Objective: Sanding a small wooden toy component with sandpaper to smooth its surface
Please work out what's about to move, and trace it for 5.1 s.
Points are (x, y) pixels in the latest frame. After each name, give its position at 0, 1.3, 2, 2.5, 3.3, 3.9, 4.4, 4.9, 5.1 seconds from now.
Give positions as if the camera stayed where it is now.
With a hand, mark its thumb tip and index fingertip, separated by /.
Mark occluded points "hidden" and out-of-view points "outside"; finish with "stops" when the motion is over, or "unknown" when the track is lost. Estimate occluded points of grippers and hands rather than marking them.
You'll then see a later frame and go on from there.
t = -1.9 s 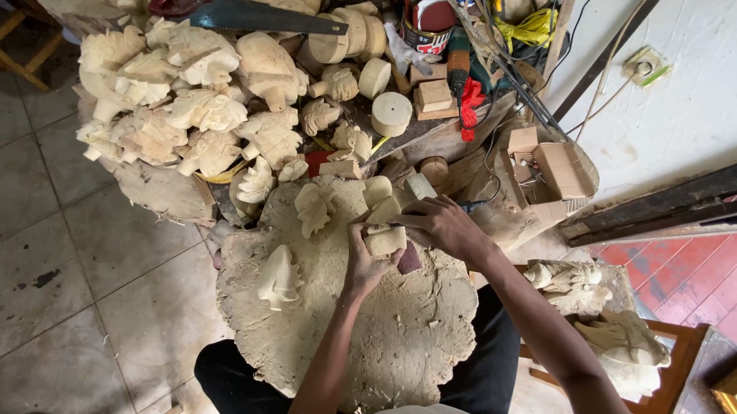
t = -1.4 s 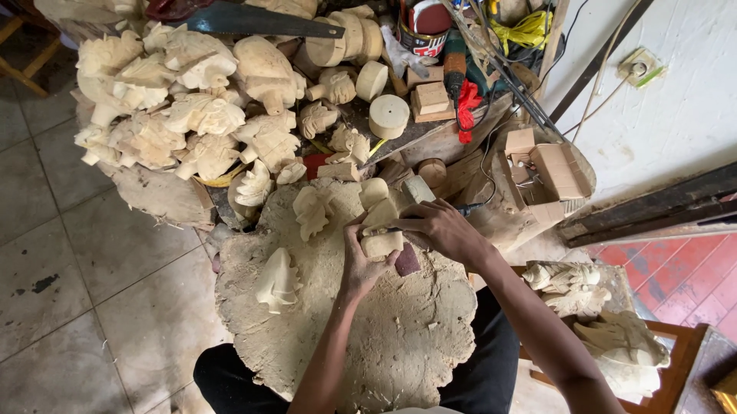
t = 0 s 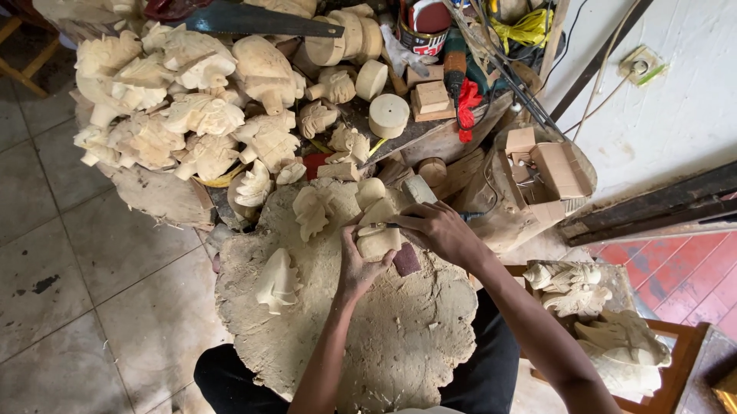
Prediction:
right hand: (402, 230)/(395, 226) (407, 229)/(397, 228) (399, 228)/(390, 229) (399, 233)/(392, 233) (401, 229)/(392, 227) (402, 224)/(396, 224) (407, 219)/(406, 216) (401, 237)/(396, 235) (396, 237)/(388, 236)

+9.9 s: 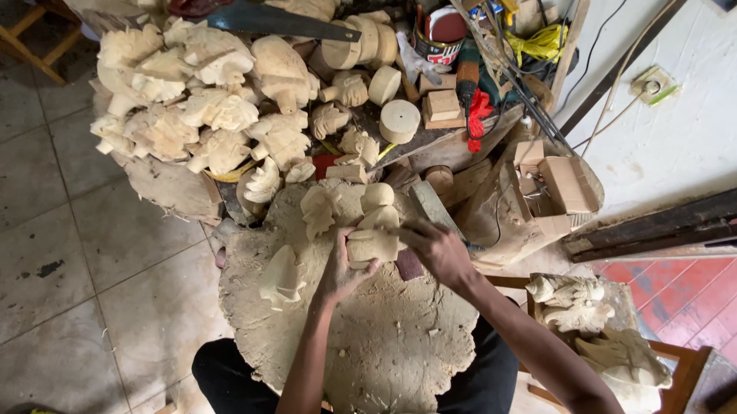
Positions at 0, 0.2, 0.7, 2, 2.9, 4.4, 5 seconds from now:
pale wooden figurine blank with round knob: (375, 228) (376, 229) (378, 227) (365, 220) stops
left hand: (380, 262)/(360, 233) (385, 263)/(363, 232) (399, 260)/(370, 232) (395, 240)/(367, 224) (393, 241)/(363, 223) (386, 237)/(353, 219) (383, 233)/(357, 210)
right hand: (401, 238)/(394, 238) (406, 239)/(397, 237) (404, 243)/(399, 245) (401, 247)/(396, 249) (397, 250)/(391, 251) (392, 250)/(383, 246) (392, 247)/(384, 247)

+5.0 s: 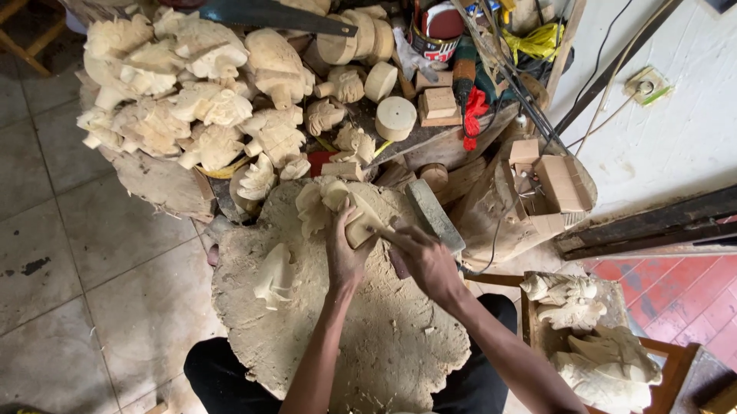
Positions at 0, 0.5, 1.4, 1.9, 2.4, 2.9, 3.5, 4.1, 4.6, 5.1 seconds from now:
pale wooden figurine blank with round knob: (359, 215) (361, 216) (357, 219) (350, 218) (349, 221) (357, 225) (360, 227) (362, 234) (367, 237) (371, 235)
left hand: (382, 231)/(355, 208) (380, 241)/(357, 208) (376, 239)/(341, 216) (370, 252)/(327, 207) (378, 253)/(322, 209) (376, 262)/(334, 210) (379, 267)/(342, 211) (378, 275)/(337, 215) (388, 276)/(347, 227) (394, 271)/(352, 225)
right hand: (391, 246)/(382, 246) (390, 256)/(381, 250) (397, 241)/(385, 233) (388, 250)/(379, 239) (389, 242)/(382, 234) (394, 243)/(388, 233) (393, 257)/(387, 251) (398, 240)/(392, 231) (400, 238)/(394, 226) (397, 235)/(392, 223)

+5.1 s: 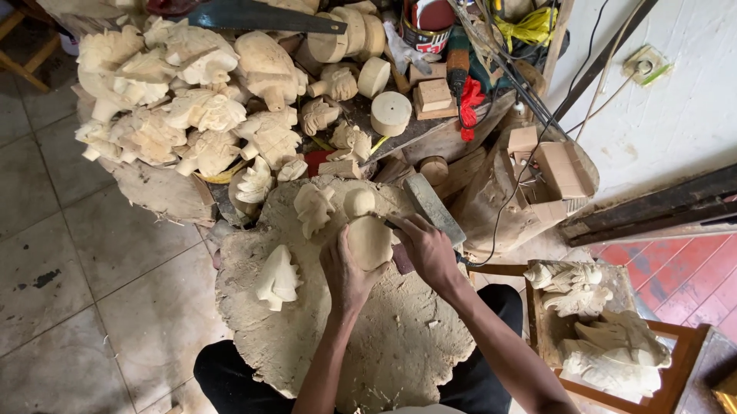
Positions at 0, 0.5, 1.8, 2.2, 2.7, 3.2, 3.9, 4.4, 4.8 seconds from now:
pale wooden figurine blank with round knob: (367, 233) (372, 230) (380, 225) (380, 223) (380, 221) (379, 221) (380, 218) stops
black corded rotary sanding tool: (423, 240) (418, 241) (420, 236) (421, 237) (420, 240) (421, 236) (423, 241) (426, 241) (428, 226)
left hand: (393, 267)/(347, 225) (392, 266)/(354, 219) (398, 260)/(367, 221) (392, 259)/(365, 223) (392, 259)/(365, 220) (389, 258)/(364, 220) (392, 255)/(365, 216) (396, 256)/(369, 214) (396, 254)/(372, 213)
right hand: (393, 232)/(387, 220) (391, 235)/(385, 227) (397, 232)/(390, 223) (398, 235)/(391, 229) (394, 242)/(391, 237) (397, 241)/(393, 238) (396, 247)/(392, 245) (393, 249)/(390, 247) (396, 234)/(395, 233)

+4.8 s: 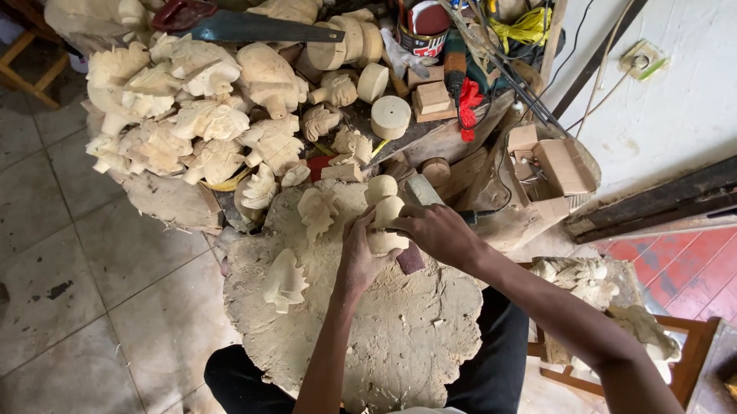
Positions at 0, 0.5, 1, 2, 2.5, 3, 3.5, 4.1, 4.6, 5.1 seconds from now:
pale wooden figurine blank with round knob: (386, 217) (383, 216) (383, 213) (379, 215) (377, 215) (368, 218) (361, 215) (369, 223) (380, 229) (381, 226)
black corded rotary sanding tool: (430, 224) (425, 238) (427, 239) (422, 237) (422, 234) (420, 234) (425, 239) (420, 234) (427, 238) (422, 242)
left hand: (400, 254)/(374, 214) (396, 256)/(369, 216) (389, 257)/(370, 211) (389, 250)/(368, 206) (395, 250)/(369, 206) (386, 247)/(358, 204) (383, 233)/(356, 207) (373, 223)/(356, 206) (389, 246)/(367, 203) (389, 248)/(376, 204)
right hand: (398, 233)/(397, 232) (392, 247)/(387, 246) (394, 249)/(389, 246) (395, 243)/(389, 242) (392, 239)/(388, 239) (394, 240)/(384, 234) (408, 239)/(398, 220) (394, 225)/(387, 219) (402, 230)/(397, 223) (401, 237)/(392, 231)

